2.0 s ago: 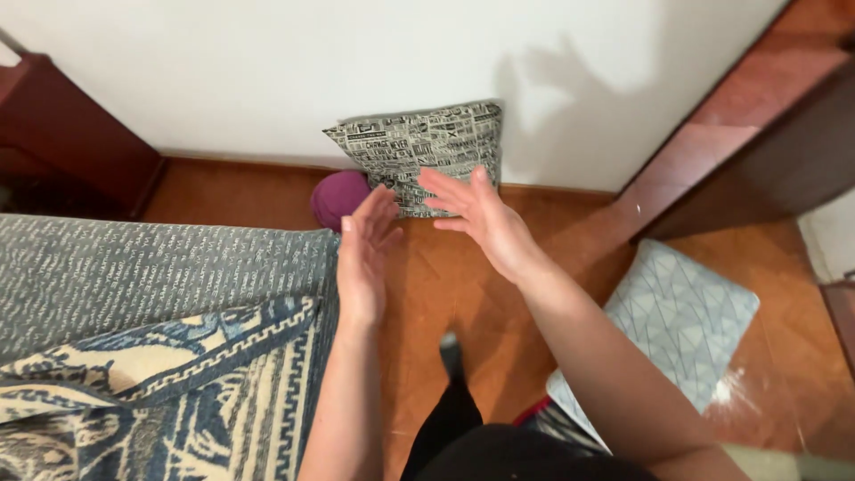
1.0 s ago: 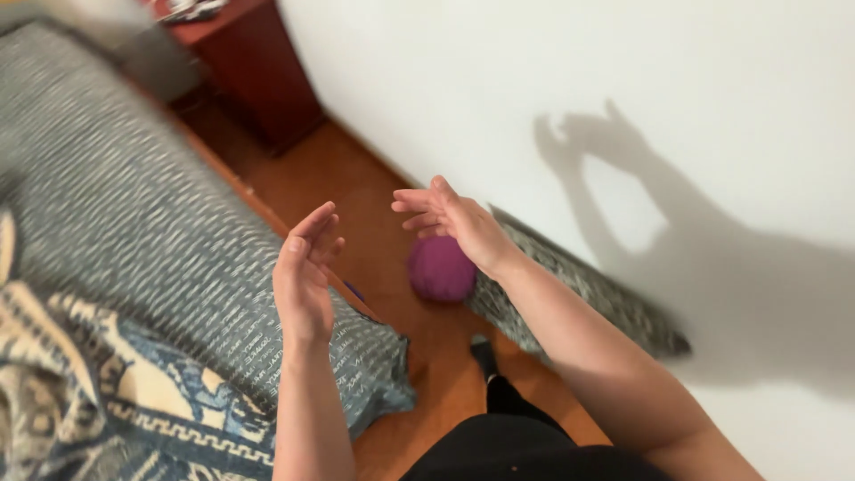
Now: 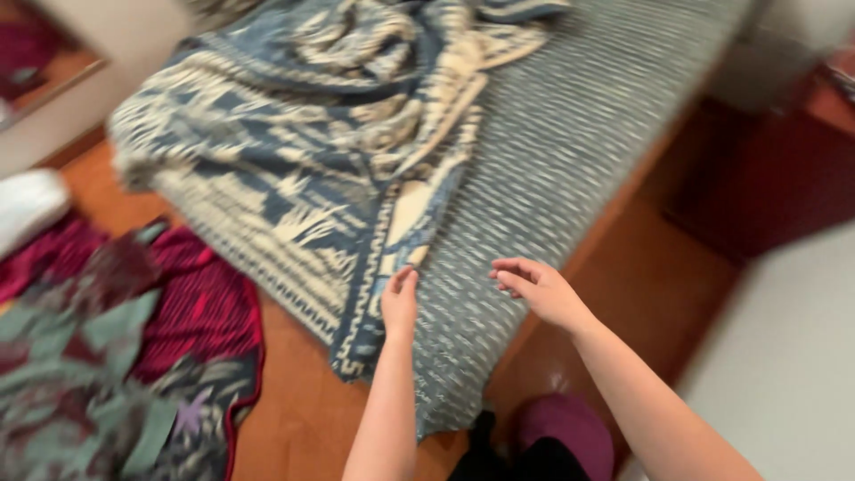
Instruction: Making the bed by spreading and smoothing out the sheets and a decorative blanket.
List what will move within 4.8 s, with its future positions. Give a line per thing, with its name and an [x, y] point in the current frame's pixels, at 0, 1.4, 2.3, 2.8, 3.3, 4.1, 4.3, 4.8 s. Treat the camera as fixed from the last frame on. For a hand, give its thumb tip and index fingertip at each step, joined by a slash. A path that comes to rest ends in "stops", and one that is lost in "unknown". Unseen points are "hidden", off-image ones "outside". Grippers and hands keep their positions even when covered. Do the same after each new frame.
blue and cream tiger-pattern blanket: [327, 134] [354, 138] [370, 109] [360, 116] stops
left hand: [412, 272]/[411, 268] [387, 360]/[382, 346] [402, 382]/[395, 359] [440, 296]/[411, 290] [619, 85]/[589, 47] [783, 10]/outside outside outside
right hand: [504, 274]/[492, 265] [457, 256]/[456, 253] [497, 285]/[479, 267] [473, 255]/[460, 226] [634, 59]/[655, 5] [794, 9]/outside outside outside

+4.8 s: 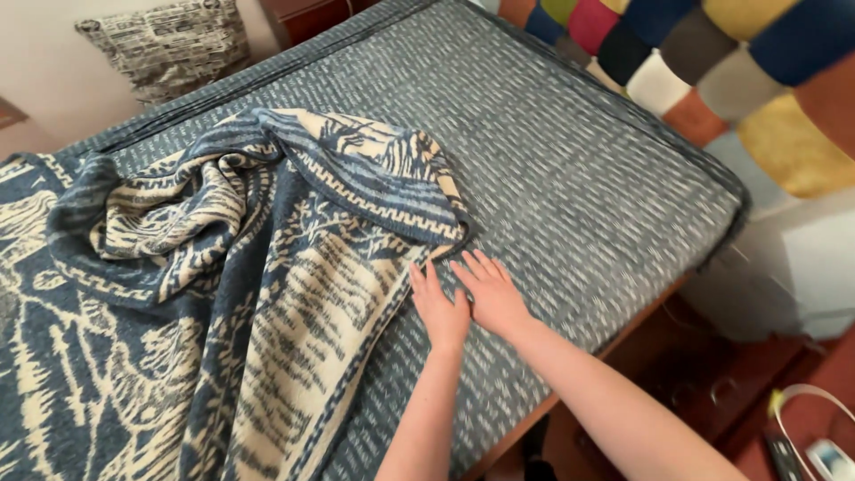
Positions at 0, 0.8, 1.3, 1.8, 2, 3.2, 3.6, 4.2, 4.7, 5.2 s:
blue and cream tiger-pattern blanket: [214, 294] [302, 140] [334, 253] [354, 258] [373, 244] [515, 193] [515, 194] [157, 393] stops
left hand: [459, 288]/[424, 260] [424, 185]/[427, 179] [519, 320]/[524, 313] [462, 265]/[461, 261] [446, 255]/[446, 265] [527, 105]/[516, 113] [552, 148]/[534, 108] [526, 193]/[516, 173] [494, 147]/[492, 143] [254, 201]/[269, 166]
right hand: [465, 296]/[454, 263] [464, 140]/[480, 107] [563, 229]/[568, 217] [549, 285]/[562, 252] [561, 273]/[565, 256] [646, 166]/[653, 167] [592, 161]/[615, 142] [547, 179]/[564, 159] [534, 130]/[526, 130] [290, 127]/[268, 134]

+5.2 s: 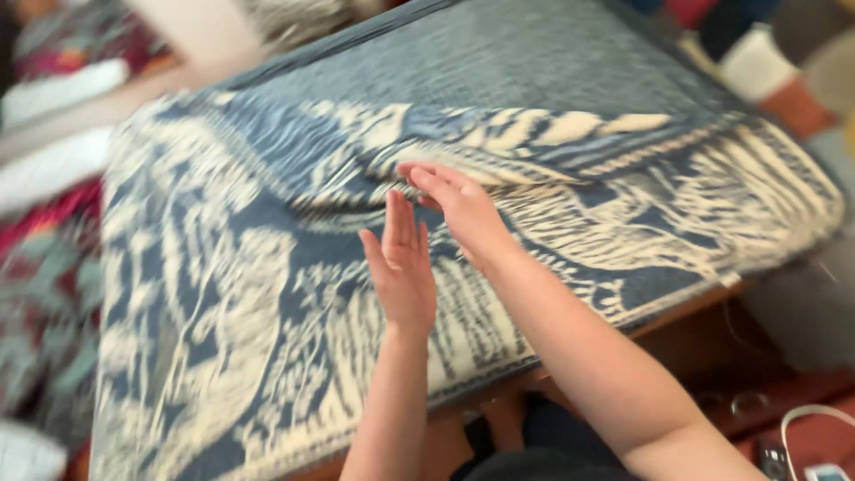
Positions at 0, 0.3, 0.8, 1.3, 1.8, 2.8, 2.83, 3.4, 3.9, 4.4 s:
left hand: [359, 234]/[395, 192] [161, 318]/[205, 253] outside outside outside outside outside outside outside outside
right hand: [423, 170]/[403, 166] [208, 256]/[193, 250] outside outside outside outside outside outside outside outside

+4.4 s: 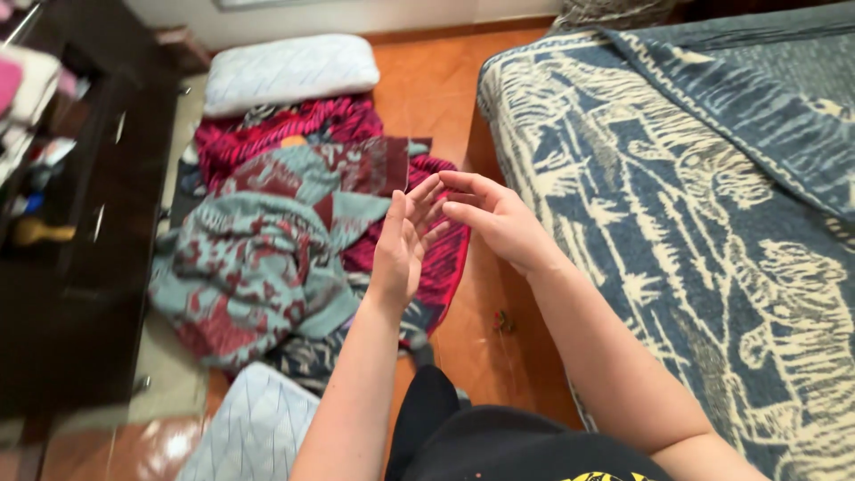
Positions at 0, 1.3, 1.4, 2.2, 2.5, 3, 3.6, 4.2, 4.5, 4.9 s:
blue and cream tiger-pattern blanket: [708, 227] [708, 227] [708, 227] [708, 227] [708, 227] [708, 227] [708, 227] [708, 227] [708, 227] [684, 471]
left hand: [393, 193]/[436, 176] outside outside outside outside outside outside [720, 222]/[710, 240] [629, 229]/[626, 244] [607, 242]/[604, 244]
right hand: [449, 208]/[439, 177] outside outside outside outside outside outside [700, 188]/[696, 208] [607, 205]/[597, 218] [547, 211]/[541, 230]

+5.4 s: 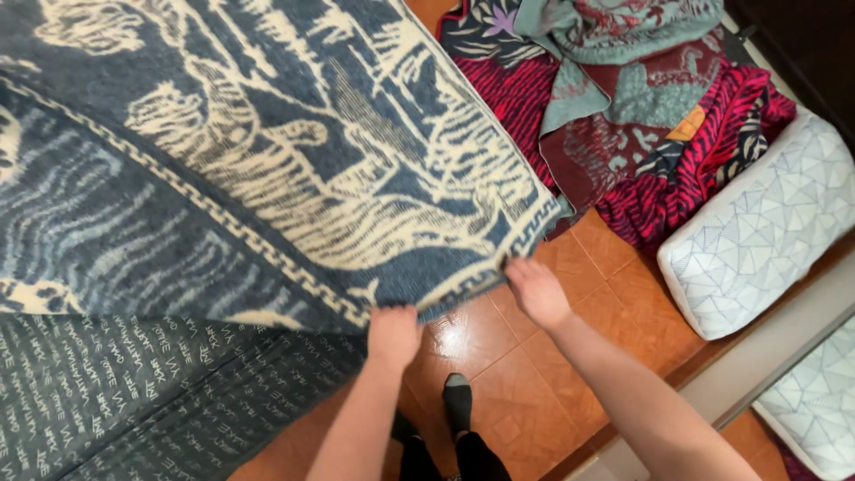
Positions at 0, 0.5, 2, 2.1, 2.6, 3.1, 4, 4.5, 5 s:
blue and cream tiger-pattern blanket: [254, 160] [132, 162] outside [17, 88] outside outside outside outside outside
left hand: [422, 327]/[407, 323] [415, 304]/[395, 284] [132, 188]/[69, 159] [133, 188]/[72, 158] [58, 213]/[53, 232] outside outside outside outside
right hand: [511, 282]/[505, 268] [460, 276]/[452, 257] [154, 132]/[149, 94] [157, 127]/[157, 97] [100, 247]/[92, 240] outside outside outside outside

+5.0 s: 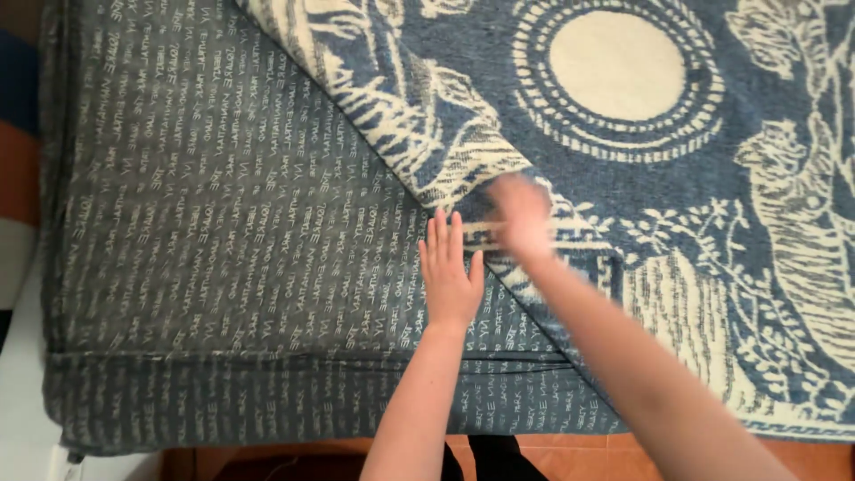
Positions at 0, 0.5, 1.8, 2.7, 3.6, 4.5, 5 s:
blue and cream tiger-pattern blanket: [628, 167] [643, 157] [420, 208] [352, 229] [587, 243] [661, 271] [698, 263]
left hand: [478, 250]/[453, 212] [422, 266]/[404, 263] [228, 406]/[167, 393] [151, 467]/[159, 463] [439, 416]/[447, 383] [496, 447]/[486, 439] [708, 480]/[715, 451]
right hand: [494, 217]/[493, 188] [472, 242]/[459, 222] [265, 382]/[258, 348] [143, 422]/[164, 399] [545, 442]/[547, 389] [621, 474]/[618, 458] [799, 452]/[839, 461]

